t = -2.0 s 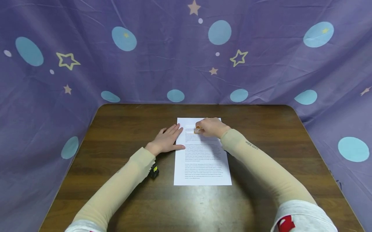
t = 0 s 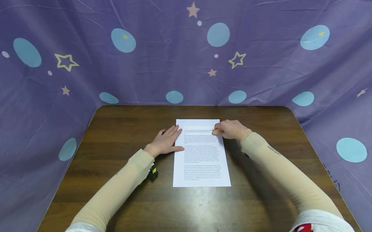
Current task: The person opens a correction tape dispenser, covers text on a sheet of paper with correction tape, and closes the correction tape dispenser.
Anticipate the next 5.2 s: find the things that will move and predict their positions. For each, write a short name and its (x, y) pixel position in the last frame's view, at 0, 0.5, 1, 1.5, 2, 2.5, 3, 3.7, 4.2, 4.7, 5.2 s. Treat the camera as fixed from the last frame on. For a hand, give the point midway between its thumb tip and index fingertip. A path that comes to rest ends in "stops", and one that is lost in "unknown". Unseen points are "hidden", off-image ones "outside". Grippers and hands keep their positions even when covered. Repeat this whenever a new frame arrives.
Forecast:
orange correction tape dispenser: (215, 131) (219, 132) (214, 129) (195, 132) (188, 132) (187, 133) (188, 133) (194, 133) (199, 133) (204, 133) (209, 133)
right hand: (213, 134) (216, 134) (212, 131) (191, 134) (184, 135) (184, 135) (185, 135) (191, 136) (196, 136) (201, 136) (206, 136)

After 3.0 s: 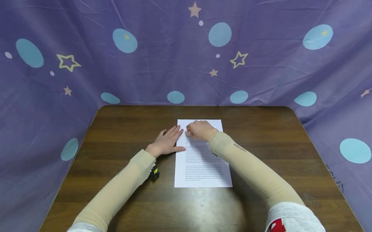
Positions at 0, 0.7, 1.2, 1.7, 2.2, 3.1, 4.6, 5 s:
orange correction tape dispenser: (189, 133) (195, 134) (200, 133) (205, 133) (210, 134) (220, 133) (199, 132) (189, 134)
right hand: (186, 135) (193, 136) (197, 136) (202, 136) (207, 136) (217, 136) (197, 135) (185, 137)

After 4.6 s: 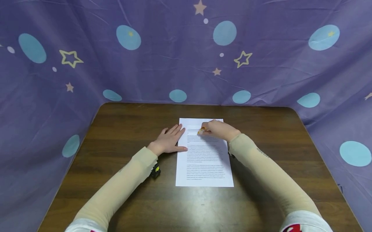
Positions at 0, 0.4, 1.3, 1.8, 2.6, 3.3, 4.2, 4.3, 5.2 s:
orange correction tape dispenser: (201, 131) (191, 133) (190, 133) (196, 134) (204, 134) (212, 134) (222, 134) (222, 134) (211, 137)
right hand: (199, 134) (187, 136) (187, 136) (194, 136) (202, 136) (209, 136) (218, 137) (218, 137) (208, 141)

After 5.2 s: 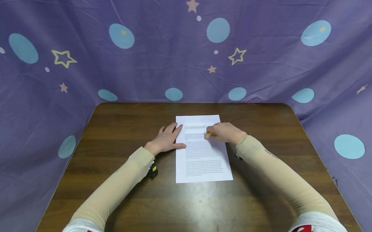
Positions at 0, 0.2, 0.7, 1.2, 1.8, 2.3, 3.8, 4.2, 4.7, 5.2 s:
orange correction tape dispenser: (208, 135) (205, 136) (192, 138) (189, 138) (188, 139) (188, 139) (202, 138) (206, 138) (211, 138) (216, 138)
right hand: (205, 138) (203, 139) (190, 140) (186, 140) (185, 141) (186, 140) (199, 141) (203, 141) (209, 141) (213, 141)

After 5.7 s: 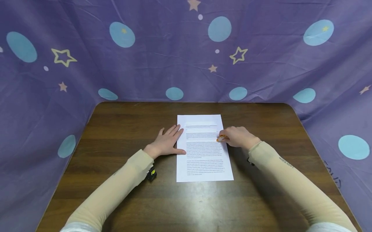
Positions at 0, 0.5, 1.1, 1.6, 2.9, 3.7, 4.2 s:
orange correction tape dispenser: (221, 138) (221, 136) (205, 136) (194, 138) (192, 139) (201, 139) (207, 139)
right hand: (218, 140) (218, 138) (203, 138) (191, 140) (191, 141) (200, 142) (205, 141)

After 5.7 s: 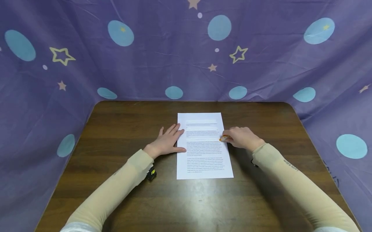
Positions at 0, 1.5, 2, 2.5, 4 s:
orange correction tape dispenser: (224, 138) (210, 142) (209, 142) (214, 142) (198, 141)
right hand: (223, 139) (207, 145) (208, 145) (213, 145) (197, 143)

